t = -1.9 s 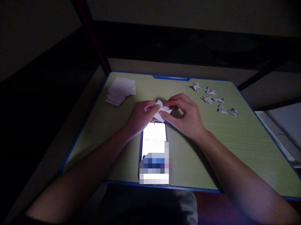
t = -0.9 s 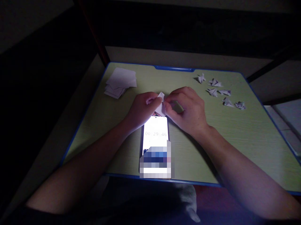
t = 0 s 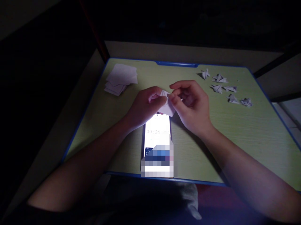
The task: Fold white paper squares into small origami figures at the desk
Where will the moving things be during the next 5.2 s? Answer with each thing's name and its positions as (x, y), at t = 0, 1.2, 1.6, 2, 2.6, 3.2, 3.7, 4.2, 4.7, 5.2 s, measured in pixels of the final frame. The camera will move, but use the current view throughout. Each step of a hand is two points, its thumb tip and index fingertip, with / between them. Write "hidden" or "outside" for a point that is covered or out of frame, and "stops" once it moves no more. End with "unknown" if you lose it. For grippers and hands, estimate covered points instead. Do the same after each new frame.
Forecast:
left hand: (165, 99)/(159, 104) (163, 97)/(158, 102) (161, 93)/(160, 99) (161, 94)/(160, 100) (163, 96)/(161, 102) (164, 96)/(163, 102) (164, 98)/(162, 104) (163, 97)/(162, 99) stops
right hand: (169, 95)/(170, 90) (165, 97)/(168, 98) (165, 96)/(167, 99) (164, 97)/(166, 102) (162, 100)/(169, 107) (165, 100)/(170, 109) (163, 102)/(171, 111) (166, 98)/(169, 99) (168, 99)/(167, 98) (169, 99)/(169, 99)

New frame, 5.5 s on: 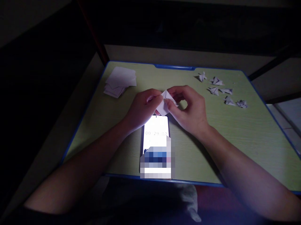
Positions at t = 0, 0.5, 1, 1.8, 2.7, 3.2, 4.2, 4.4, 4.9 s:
left hand: (162, 99)/(162, 105) (161, 99)/(160, 104) (162, 99)/(161, 103) (163, 100)/(160, 107) (166, 105)/(167, 101) (164, 99)/(163, 102) (160, 93)/(159, 98) (160, 96)/(158, 102) (161, 104)/(159, 109)
right hand: (165, 102)/(166, 96) (162, 99)/(169, 103) (167, 95)/(169, 102) (166, 96)/(168, 103) (170, 94)/(174, 101) (166, 94)/(168, 102) (166, 96)/(168, 99) (166, 98)/(168, 98) (168, 99)/(168, 101)

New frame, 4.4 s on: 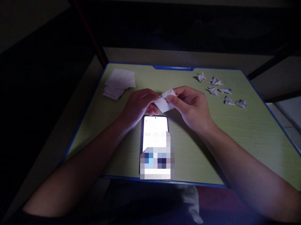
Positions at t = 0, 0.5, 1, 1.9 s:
left hand: (158, 97)/(157, 103) (160, 105)/(158, 110) (163, 107)/(160, 111) (160, 102)/(159, 108)
right hand: (164, 98)/(167, 99) (167, 100)/(167, 102) (165, 98)/(167, 101) (169, 93)/(168, 97)

